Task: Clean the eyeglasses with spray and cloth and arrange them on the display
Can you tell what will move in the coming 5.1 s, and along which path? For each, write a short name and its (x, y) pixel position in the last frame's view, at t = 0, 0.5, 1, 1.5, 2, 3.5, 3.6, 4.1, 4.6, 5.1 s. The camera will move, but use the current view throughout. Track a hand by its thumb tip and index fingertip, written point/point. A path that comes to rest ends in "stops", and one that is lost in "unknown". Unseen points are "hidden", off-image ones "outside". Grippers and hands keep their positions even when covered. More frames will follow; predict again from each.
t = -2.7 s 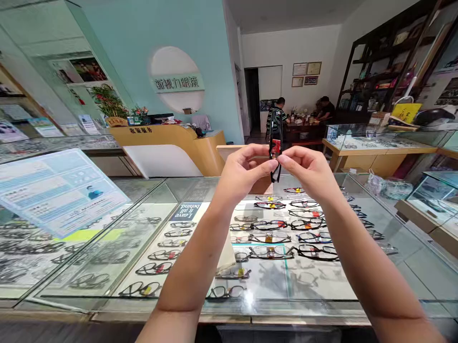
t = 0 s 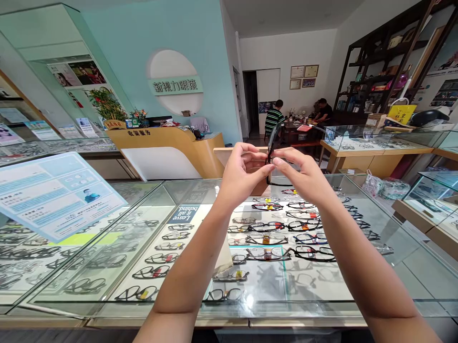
black-framed eyeglasses with red tag: (272, 154) (274, 159) (283, 188) (276, 193) (268, 200) (277, 194) stops
small white spray bottle: hidden (211, 197) (220, 198) (236, 197) (250, 203) (225, 189) (219, 190) (218, 198) (219, 202) (219, 202)
beige cleaning cloth: (224, 257) (224, 257) (224, 257) (224, 257) (224, 257) (224, 257) (224, 257) (224, 257) (218, 266) (222, 277)
left hand: (278, 167)/(258, 154) (285, 184)/(258, 160) (229, 196)/(218, 190) (232, 180)/(240, 191) (252, 191)/(256, 205) (230, 192)/(228, 190) (226, 195)/(223, 193) (225, 203)/(221, 199) (234, 227)/(226, 238) (236, 252)/(228, 253)
right hand: (273, 162)/(266, 160) (268, 167)/(264, 168) (281, 192)/(278, 192) (277, 195)/(273, 201) (267, 203)/(263, 207) (280, 192)/(272, 193) stops

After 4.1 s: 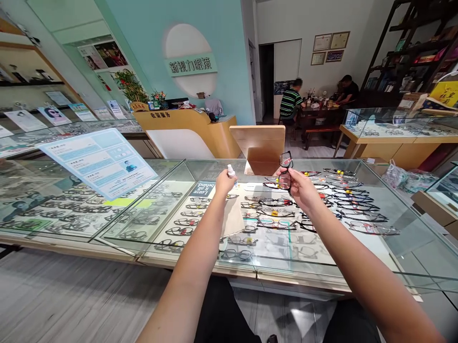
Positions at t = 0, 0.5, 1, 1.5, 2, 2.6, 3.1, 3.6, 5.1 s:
black-framed eyeglasses with red tag: (286, 171) (288, 169) (287, 171) (285, 172) (284, 172) (286, 168) (284, 168) (282, 169) (289, 140)
beige cleaning cloth: (232, 217) (232, 225) (235, 235) (235, 219) (266, 187) (275, 182) (277, 190) (279, 192) (292, 159)
left hand: (237, 179)/(234, 175) (246, 198)/(238, 206) (246, 219)/(240, 220) (234, 217)/(230, 225) (256, 166)/(246, 169) (267, 175)/(265, 178) (283, 182)/(273, 178) (284, 183)/(280, 184) (292, 153)/(290, 152)
right hand: (288, 169)/(281, 170) (291, 168)/(283, 168) (290, 169)/(282, 170) (288, 170)/(280, 171) (287, 172)/(277, 174) (287, 169)/(282, 169) (285, 170)/(278, 170) (283, 173)/(276, 174) (289, 142)/(272, 150)

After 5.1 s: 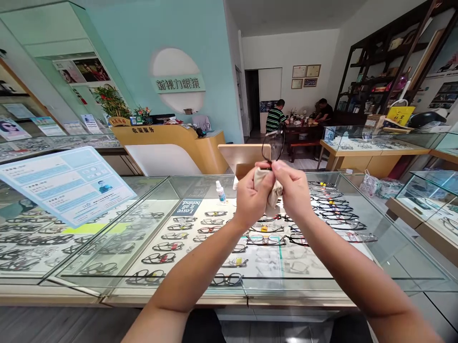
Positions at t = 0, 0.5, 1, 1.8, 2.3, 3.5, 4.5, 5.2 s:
black-framed eyeglasses with red tag: (273, 162) (285, 137) (276, 140) (277, 136) (266, 155) (271, 154) (269, 161) (270, 164)
beige cleaning cloth: (270, 190) (283, 163) (273, 163) (272, 169) (256, 159) (260, 160) stops
left hand: (276, 174)/(275, 171) (288, 159)/(292, 152) (271, 146)/(278, 151) (271, 140)/(278, 152) (248, 130)/(261, 147) (267, 145)/(263, 145) (269, 156)/(264, 152) (261, 139)/(262, 147)
right hand: (273, 164)/(258, 171) (289, 135)/(276, 141) (276, 142)/(264, 147) (276, 137)/(268, 141) (265, 153)/(262, 163) (269, 155)/(269, 169) (267, 163)/(268, 175) (264, 165)/(266, 178)

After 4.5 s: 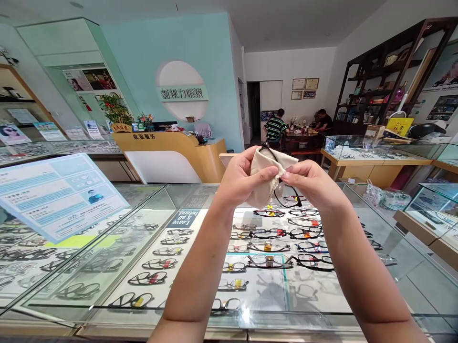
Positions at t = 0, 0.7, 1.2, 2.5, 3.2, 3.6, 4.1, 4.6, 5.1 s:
black-framed eyeglasses with red tag: (280, 174) (281, 178) (282, 159) (268, 155) (299, 166) (297, 171) (276, 140) (274, 139) (282, 138)
beige cleaning cloth: (266, 175) (269, 176) (258, 165) (269, 152) (256, 165) (254, 169) (230, 167) (233, 164) (237, 164)
left hand: (281, 169)/(273, 163) (273, 150)/(271, 157) (246, 143)/(258, 142) (257, 141)/(272, 132) (293, 174)/(272, 134) (295, 181)/(277, 145) (268, 153)/(236, 130) (268, 151)/(237, 128) (271, 151)/(247, 136)
right hand: (279, 177)/(279, 190) (275, 179)/(275, 193) (278, 163)/(277, 167) (268, 167)/(262, 168) (300, 160)/(294, 173) (297, 166)/(297, 184) (305, 160)/(316, 129) (304, 156)/(314, 129) (310, 153)/(321, 124)

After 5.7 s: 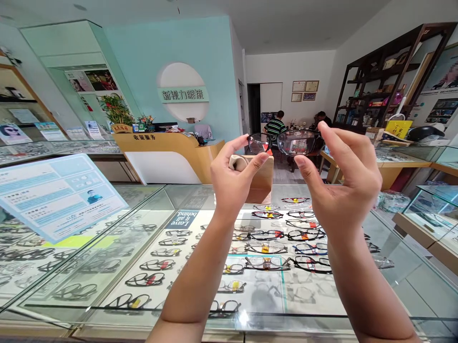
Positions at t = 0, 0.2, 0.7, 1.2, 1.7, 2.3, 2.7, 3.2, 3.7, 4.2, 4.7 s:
black-framed eyeglasses with red tag: (276, 142) (274, 142) (275, 142) (273, 145) (275, 145) (274, 143) (274, 142) (272, 143) (271, 142) (264, 139) (273, 146)
left hand: (270, 155)/(249, 137) (267, 152)/(248, 136) (270, 155)/(237, 138) (268, 154)/(243, 141) (269, 154)/(248, 144) (269, 153)/(252, 138) (270, 157)/(234, 136) (266, 152)/(236, 138) (265, 150)/(239, 138) (259, 151)/(232, 129) (270, 161)/(235, 136)
right hand: (303, 161)/(316, 122) (302, 159)/(314, 122) (297, 158)/(307, 125) (293, 156)/(299, 136) (298, 155)/(305, 132) (298, 160)/(309, 121) (295, 162)/(306, 124) (294, 161)/(298, 131) (291, 161)/(299, 130) (289, 164)/(301, 120) (315, 147)/(303, 134)

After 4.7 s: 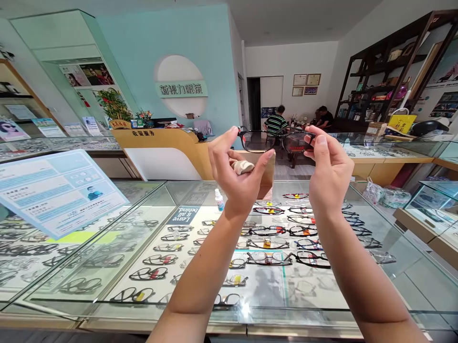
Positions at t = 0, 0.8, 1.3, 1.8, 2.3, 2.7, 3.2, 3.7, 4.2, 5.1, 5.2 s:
black-framed eyeglasses with red tag: (276, 140) (277, 139) (278, 143) (278, 142) (288, 140) (283, 152) (272, 164) (262, 209) stops
beige cleaning cloth: (243, 167) (245, 161) (238, 164) (238, 166) (257, 182) (263, 193) (248, 217) (240, 202) (247, 208) stops
left hand: (273, 156)/(236, 130) (277, 154)/(242, 124) (275, 158)/(239, 128) (275, 150)/(239, 134) (259, 135)/(258, 141) (274, 149)/(277, 166) (264, 170)/(267, 187) (247, 200)/(245, 204) (254, 210)/(252, 212) stops
right hand: (321, 141)/(307, 127) (322, 137)/(308, 127) (323, 135)/(309, 136) (321, 137)/(307, 139) (296, 159)/(294, 137) (284, 171)/(279, 166) (275, 184)/(274, 184) (268, 216)/(268, 216) (271, 222)/(272, 226) stops

